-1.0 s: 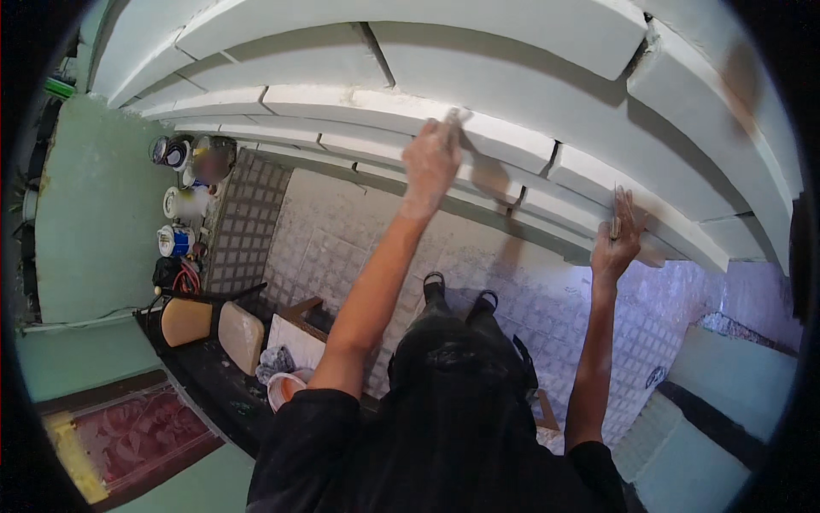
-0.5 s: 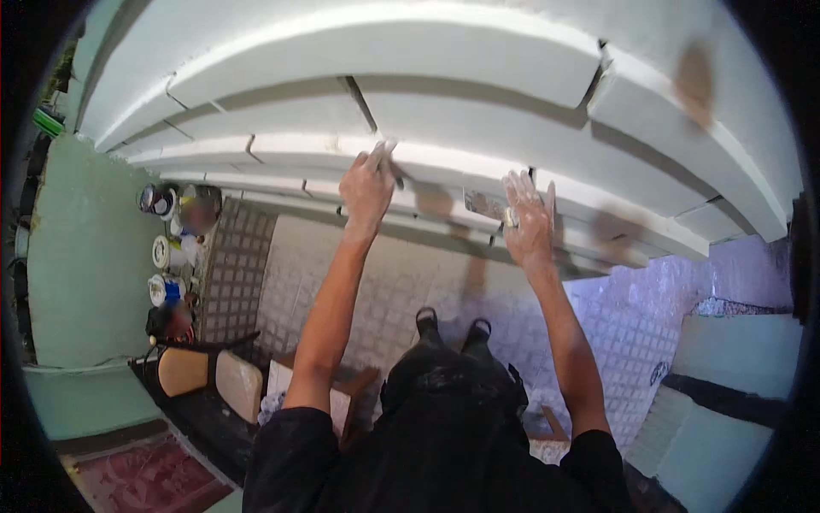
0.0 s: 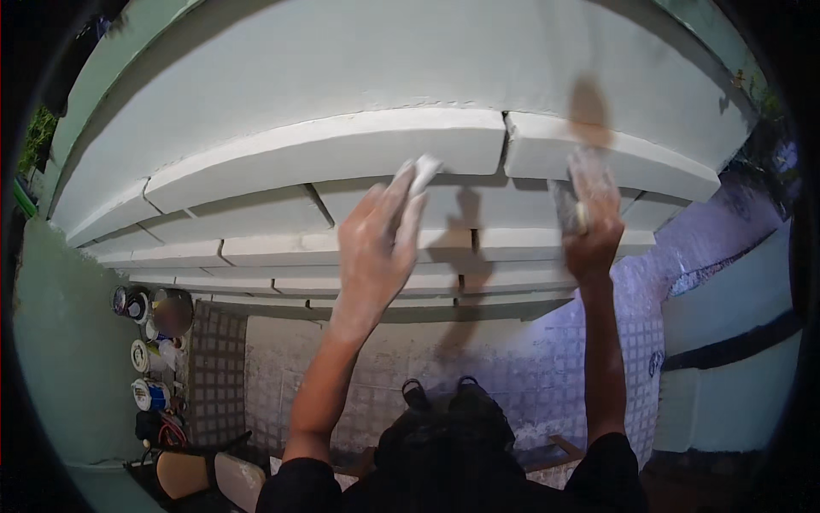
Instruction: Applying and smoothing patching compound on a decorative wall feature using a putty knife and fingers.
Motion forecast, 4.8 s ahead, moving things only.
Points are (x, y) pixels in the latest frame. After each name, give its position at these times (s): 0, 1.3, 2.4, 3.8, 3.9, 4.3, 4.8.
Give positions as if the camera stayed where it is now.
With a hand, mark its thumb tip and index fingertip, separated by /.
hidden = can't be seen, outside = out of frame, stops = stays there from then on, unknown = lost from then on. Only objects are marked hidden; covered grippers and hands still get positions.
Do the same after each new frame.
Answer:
metal putty knife: (568, 210) (640, 178) (645, 179) (499, 195) (510, 192) (511, 189) (520, 180)
small whitish piece of sandpaper: (424, 172) (556, 128) (499, 125) (419, 125) (357, 125) (444, 121) (375, 121)
left hand: (411, 197)/(412, 163) (556, 146)/(550, 142) (503, 137)/(492, 123) (422, 141)/(419, 124) (350, 135)/(343, 126) (436, 138)/(431, 119) (366, 135)/(362, 120)
right hand: (571, 204)/(570, 157) (636, 183)/(633, 147) (634, 184)/(632, 145) (491, 184)/(486, 140) (496, 179)/(494, 139) (498, 177)/(494, 140) (499, 165)/(498, 136)

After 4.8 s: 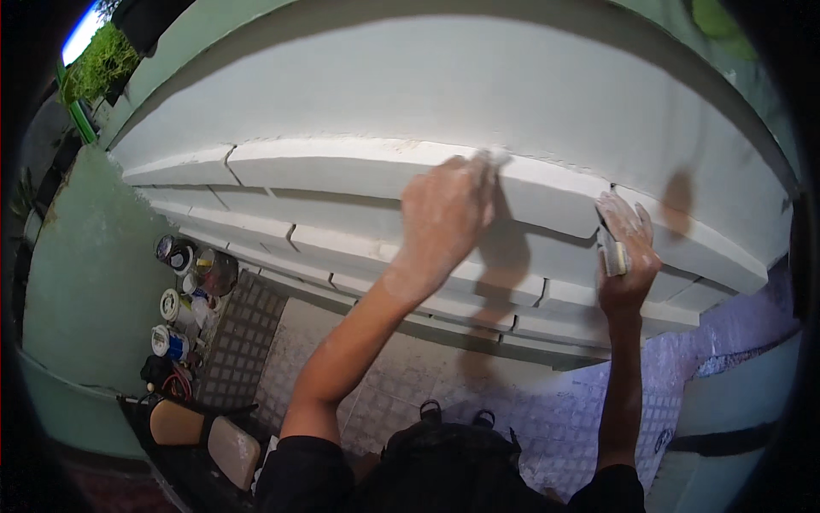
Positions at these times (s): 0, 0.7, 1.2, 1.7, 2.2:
metal putty knife: (611, 250) (629, 249) (621, 247) (630, 247) (641, 245)
small whitish piece of sandpaper: (495, 159) (492, 154) (523, 158) (392, 148) (265, 147)
left hand: (484, 170)/(481, 153) (488, 162)/(479, 157) (515, 185)/(509, 172) (391, 161)/(386, 142) (266, 146)/(268, 143)
right hand: (597, 232)/(601, 203) (619, 245)/(607, 200) stops

